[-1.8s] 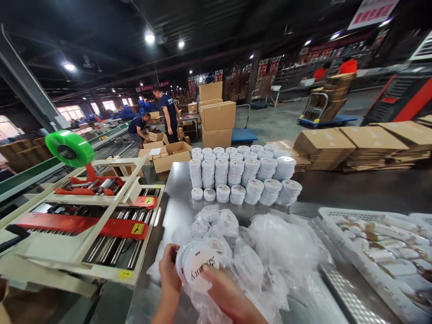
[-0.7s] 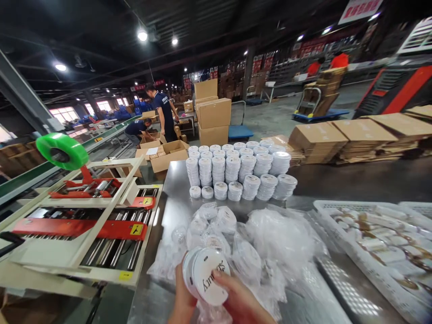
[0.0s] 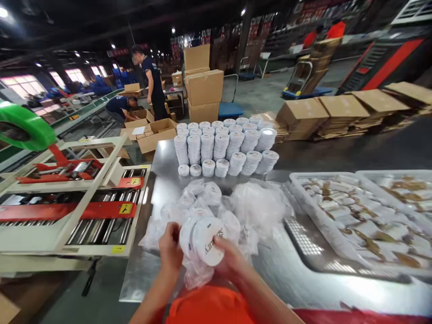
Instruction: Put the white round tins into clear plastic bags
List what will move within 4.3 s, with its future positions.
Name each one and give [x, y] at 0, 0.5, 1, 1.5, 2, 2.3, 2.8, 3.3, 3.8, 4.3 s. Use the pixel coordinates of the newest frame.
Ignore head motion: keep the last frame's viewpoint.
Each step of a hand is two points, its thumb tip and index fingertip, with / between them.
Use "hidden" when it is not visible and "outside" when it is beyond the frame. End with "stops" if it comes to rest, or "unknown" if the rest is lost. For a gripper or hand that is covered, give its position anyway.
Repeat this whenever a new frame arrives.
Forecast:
stack of white round tins: [199, 236] [199, 239] [205, 240] [202, 238] [207, 226] [204, 230] [192, 237] [188, 233] [196, 225] [202, 220]
clear bubble-wrap bag: [196, 267] [194, 266] [197, 267] [196, 267] [204, 239] [203, 237] [190, 236] [189, 240] [195, 234] [199, 230]
left hand: [183, 230]/[181, 232] [175, 227]/[175, 236] [186, 232]/[189, 240] [191, 238]/[196, 244] [216, 248]/[217, 250] [197, 222]/[198, 229] [179, 222]/[174, 233] [172, 223]/[169, 234] [193, 212]/[186, 211] [191, 226]/[185, 235]

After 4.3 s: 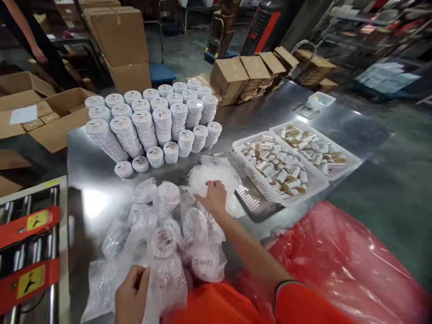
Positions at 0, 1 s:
left hand: [151, 266]/[147, 281] [142, 286]/[142, 276]
right hand: [199, 191]/[206, 186] [194, 237]/[188, 227]

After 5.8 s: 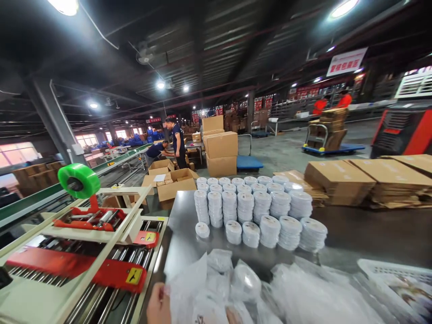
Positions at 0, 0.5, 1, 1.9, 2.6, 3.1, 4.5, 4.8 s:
clear bubble-wrap bag: [189, 293] outside outside outside outside outside outside outside

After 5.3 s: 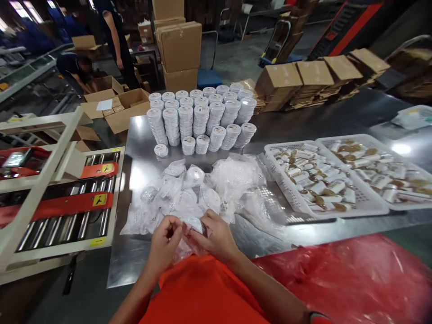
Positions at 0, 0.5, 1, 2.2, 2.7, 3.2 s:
stack of white round tins: [192, 229] [189, 222] [206, 205] hidden hidden hidden
clear bubble-wrap bag: [188, 240] [189, 233] [206, 206] hidden hidden hidden
clear bubble-wrap bag: hidden hidden hidden [217, 219] [199, 213] [163, 209]
left hand: [180, 226]/[180, 229] [189, 217]/[188, 217] [187, 203]/[188, 198] [195, 208]/[200, 217] [182, 202]/[177, 203] [139, 194]/[147, 194]
right hand: [191, 231]/[201, 236] [201, 220]/[200, 221] [230, 191]/[223, 186] unknown

